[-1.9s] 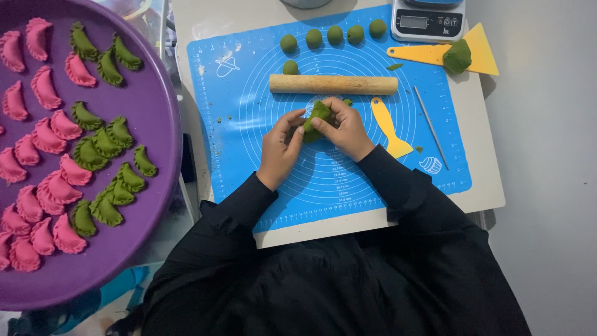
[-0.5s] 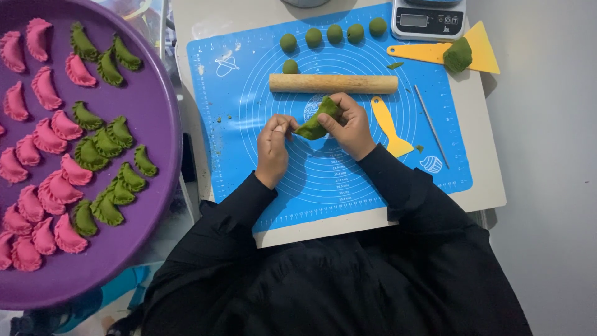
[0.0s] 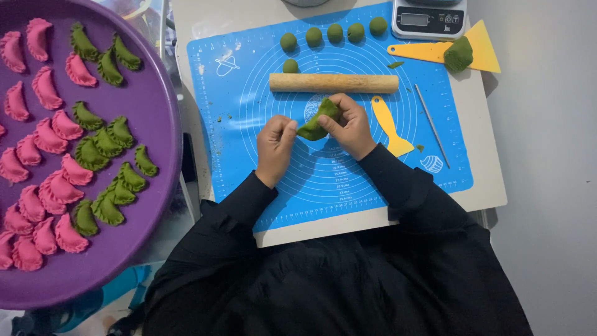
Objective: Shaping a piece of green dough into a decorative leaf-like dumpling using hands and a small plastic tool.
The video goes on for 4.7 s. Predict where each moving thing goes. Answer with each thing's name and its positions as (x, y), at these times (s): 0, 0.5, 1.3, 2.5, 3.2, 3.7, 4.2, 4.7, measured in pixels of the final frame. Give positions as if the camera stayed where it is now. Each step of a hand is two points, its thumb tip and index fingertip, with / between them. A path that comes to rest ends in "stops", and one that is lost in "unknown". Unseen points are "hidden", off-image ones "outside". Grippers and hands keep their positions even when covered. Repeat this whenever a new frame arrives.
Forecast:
green dough dumpling: (318, 122) (317, 120) (314, 134) (316, 135) (317, 133) (314, 128) (309, 125) (306, 125)
left hand: (291, 120)/(290, 139) (317, 134)/(315, 117) (319, 141)/(318, 126) (323, 143)/(320, 126) (315, 131)/(317, 121) (319, 137)/(315, 119) (312, 130)/(311, 117) (315, 133)/(311, 118)
right hand: (318, 113)/(321, 111) (312, 120)/(317, 115) (309, 123)/(313, 128) (313, 114)/(314, 120) (314, 114)/(314, 116) (316, 111)/(320, 118) (314, 116)/(318, 119) (312, 119)/(316, 119)

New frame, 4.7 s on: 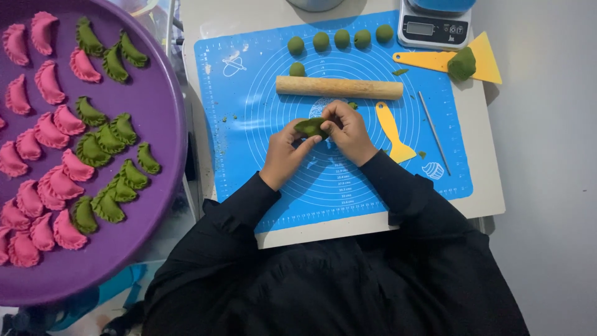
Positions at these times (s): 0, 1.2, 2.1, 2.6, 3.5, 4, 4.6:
green dough dumpling: (312, 128) (314, 122) (335, 111) (341, 119) (340, 107) (341, 112) (342, 119)
left hand: (321, 136)/(317, 121) (320, 130)/(314, 117) (342, 125)/(337, 104) (346, 125)/(344, 107) (339, 114)/(340, 97) (345, 122)/(344, 104) (348, 125)/(348, 107)
right hand: (319, 122)/(322, 122) (332, 111)/(323, 109) (339, 94)/(334, 96) (346, 98)/(344, 108) (352, 87)/(342, 92) (349, 87)/(342, 92) (351, 91)/(350, 106)

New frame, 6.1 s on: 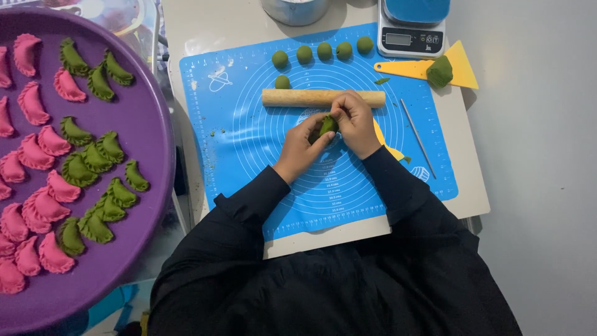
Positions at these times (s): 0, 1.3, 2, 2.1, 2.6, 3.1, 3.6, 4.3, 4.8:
left hand: (333, 132)/(331, 113) (329, 127)/(326, 109) (329, 128)/(326, 109) (330, 128)/(327, 109) (328, 125)/(328, 115) (318, 119)/(322, 115) stops
right hand: (330, 106)/(333, 115) (332, 101)/(330, 102) (332, 102)/(325, 102) (330, 105)/(328, 104) (327, 108)/(326, 112) (324, 109)/(323, 110) (323, 109)/(322, 108) (323, 110)/(326, 113) (322, 109)/(322, 106)

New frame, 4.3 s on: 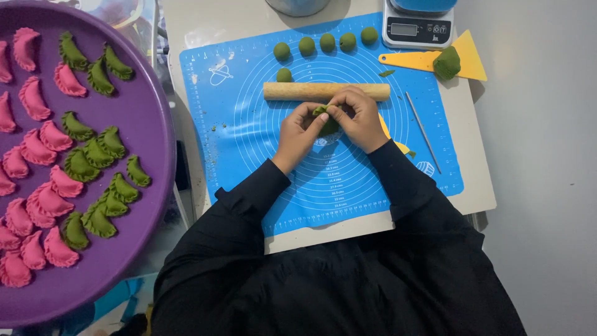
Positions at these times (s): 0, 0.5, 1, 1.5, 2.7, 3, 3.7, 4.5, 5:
right hand: (326, 104)/(328, 107) (324, 103)/(325, 100) (326, 105)/(327, 108) (325, 104)/(326, 102) (328, 101)/(327, 105) (331, 100)/(331, 105) (332, 95)/(330, 99) (335, 95)/(334, 102) (339, 92)/(331, 91)

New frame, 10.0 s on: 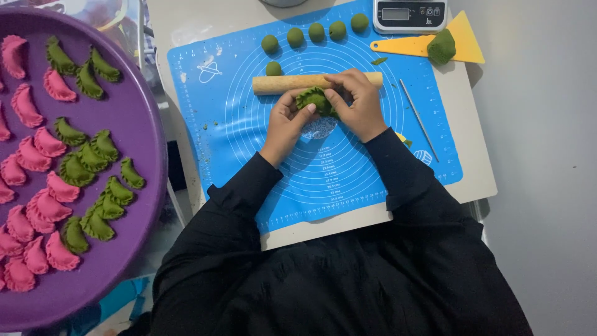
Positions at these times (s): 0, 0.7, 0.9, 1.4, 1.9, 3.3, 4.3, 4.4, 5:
left hand: (314, 105)/(311, 88) (319, 110)/(318, 92) (324, 112)/(322, 96) (326, 112)/(324, 96) (324, 111)/(323, 97) (323, 111)/(322, 95) (319, 106)/(319, 90) (319, 106)/(317, 90) (322, 109)/(322, 94)
right hand: (327, 87)/(324, 79) (328, 87)/(325, 94) (327, 89)/(327, 96) (328, 85)/(326, 97) (325, 85)/(327, 87) (327, 84)/(327, 92) (329, 81)/(324, 88) (329, 82)/(325, 88) (329, 84)/(330, 94)

